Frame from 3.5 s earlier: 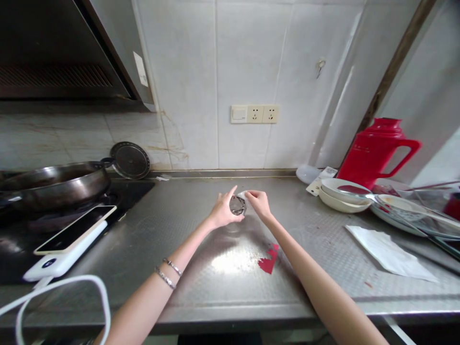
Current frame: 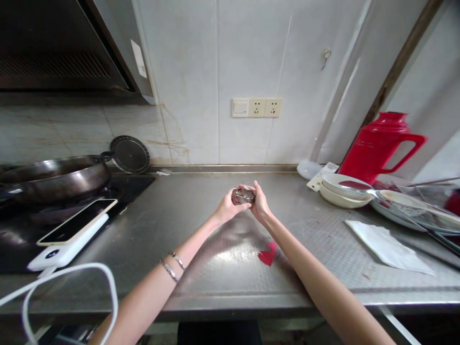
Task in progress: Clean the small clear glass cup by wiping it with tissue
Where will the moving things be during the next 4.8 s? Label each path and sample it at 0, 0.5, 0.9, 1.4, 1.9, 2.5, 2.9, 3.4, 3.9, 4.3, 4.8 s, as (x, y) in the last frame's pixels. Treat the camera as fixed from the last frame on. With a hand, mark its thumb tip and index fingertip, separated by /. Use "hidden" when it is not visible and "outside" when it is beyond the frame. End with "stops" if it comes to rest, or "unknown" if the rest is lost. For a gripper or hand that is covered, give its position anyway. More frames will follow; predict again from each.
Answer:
left hand: (251, 206)/(245, 190) (247, 205)/(233, 185) (250, 210)/(241, 188) (249, 211)/(243, 193) (247, 203)/(233, 189) (250, 208)/(242, 192) (250, 210)/(241, 193) (244, 201)/(228, 187) (247, 199)/(232, 188) (254, 205)/(238, 192) (251, 203)/(237, 191)

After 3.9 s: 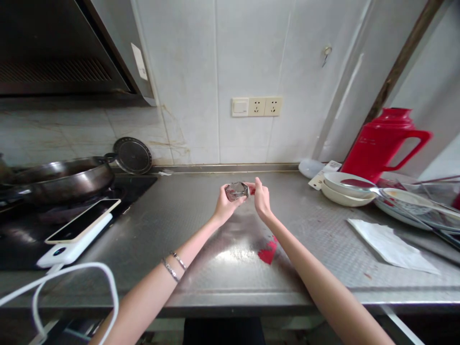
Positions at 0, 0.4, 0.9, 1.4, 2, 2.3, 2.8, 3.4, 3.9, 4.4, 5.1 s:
small clear glass cup: (236, 191) (242, 196) (241, 195) (245, 194) (241, 193) (247, 192) (241, 190) (248, 192) (240, 192) (246, 193) (239, 192)
left hand: (246, 198)/(232, 187) (253, 204)/(238, 191) (250, 202)/(236, 190) (249, 202)/(242, 188) (249, 203)/(238, 185) (250, 199)/(247, 187) (247, 199)/(239, 185) (250, 200)/(246, 189) (248, 201)/(240, 190) (251, 203)/(247, 189) (250, 203)/(237, 187)
right hand: (256, 179)/(243, 186) (249, 187)/(243, 188) (251, 184)/(241, 184) (255, 183)/(245, 184) (254, 184)/(245, 183) (258, 181)/(247, 182) (254, 183)/(245, 183) (260, 180)/(246, 182) (254, 180)/(243, 182) (256, 181)/(244, 183) (251, 183)/(242, 183)

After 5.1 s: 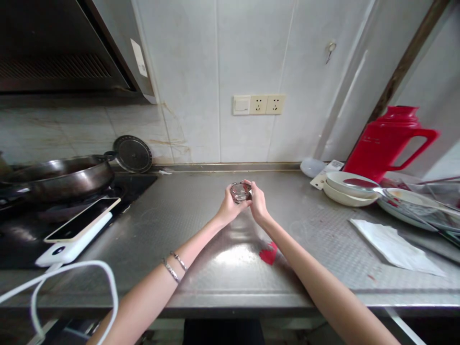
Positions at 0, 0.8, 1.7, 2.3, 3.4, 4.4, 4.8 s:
small clear glass cup: (241, 192) (234, 192) (236, 193) (243, 195) (241, 194) (231, 190) (231, 188)
small folded white tissue: hidden hidden hidden hidden hidden (242, 187) (252, 182)
left hand: (251, 202)/(238, 186) (246, 199)/(232, 188) (248, 201)/(232, 189) (253, 206)/(244, 193) (251, 204)/(237, 188) (240, 197)/(227, 185) (239, 196)/(229, 185)
right hand: (252, 182)/(243, 182) (248, 185)/(240, 184) (249, 185)/(241, 183) (251, 183)/(241, 185) (252, 181)/(240, 185) (243, 184)/(240, 189) (252, 181)/(251, 184)

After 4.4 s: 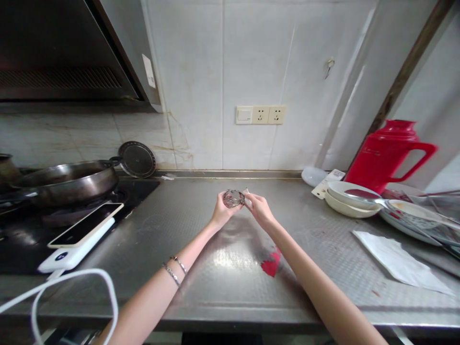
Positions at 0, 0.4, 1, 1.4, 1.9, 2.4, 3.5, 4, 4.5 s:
small clear glass cup: (234, 198) (234, 197) (241, 205) (237, 203) (230, 196) (234, 199) (237, 199) (231, 194) (241, 206)
small folded white tissue: (245, 196) (254, 191) (244, 195) (245, 197) (234, 195) (228, 200) (242, 196) (230, 199) (237, 197)
left hand: (243, 206)/(230, 193) (241, 204)/(232, 194) (242, 214)/(248, 202) (241, 209)/(241, 199) (241, 202)/(228, 191) (248, 213)/(241, 198) (245, 209)/(238, 193) (241, 204)/(229, 190) (253, 219)/(247, 201)
right hand: (245, 194)/(242, 198) (255, 191)/(253, 193) (247, 197)/(240, 195) (250, 199)/(241, 197) (241, 203)/(230, 196) (236, 208)/(224, 204) (252, 199)/(241, 196) (240, 207)/(228, 200) (246, 202)/(236, 199)

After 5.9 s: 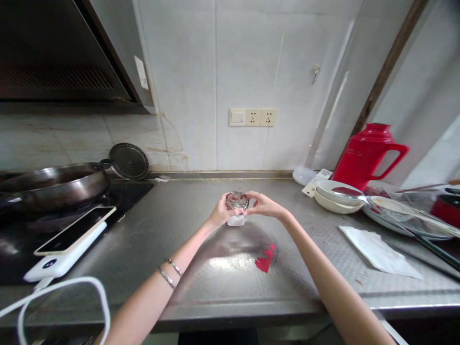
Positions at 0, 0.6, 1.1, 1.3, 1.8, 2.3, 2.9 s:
small clear glass cup: (237, 201) (279, 205) (333, 222) (335, 223) (332, 224) (333, 225) (331, 228)
left hand: (243, 210)/(236, 196) (284, 221)/(270, 195) (340, 240)/(325, 217) (342, 241)/(325, 217) (341, 243)/(323, 217) (341, 243)/(323, 220) (301, 225)/(283, 198)
right hand: (242, 214)/(239, 198) (284, 218)/(279, 202) (340, 236)/(329, 220) (343, 238)/(330, 222) (339, 239)/(329, 222) (340, 239)/(329, 224) (331, 209)/(324, 202)

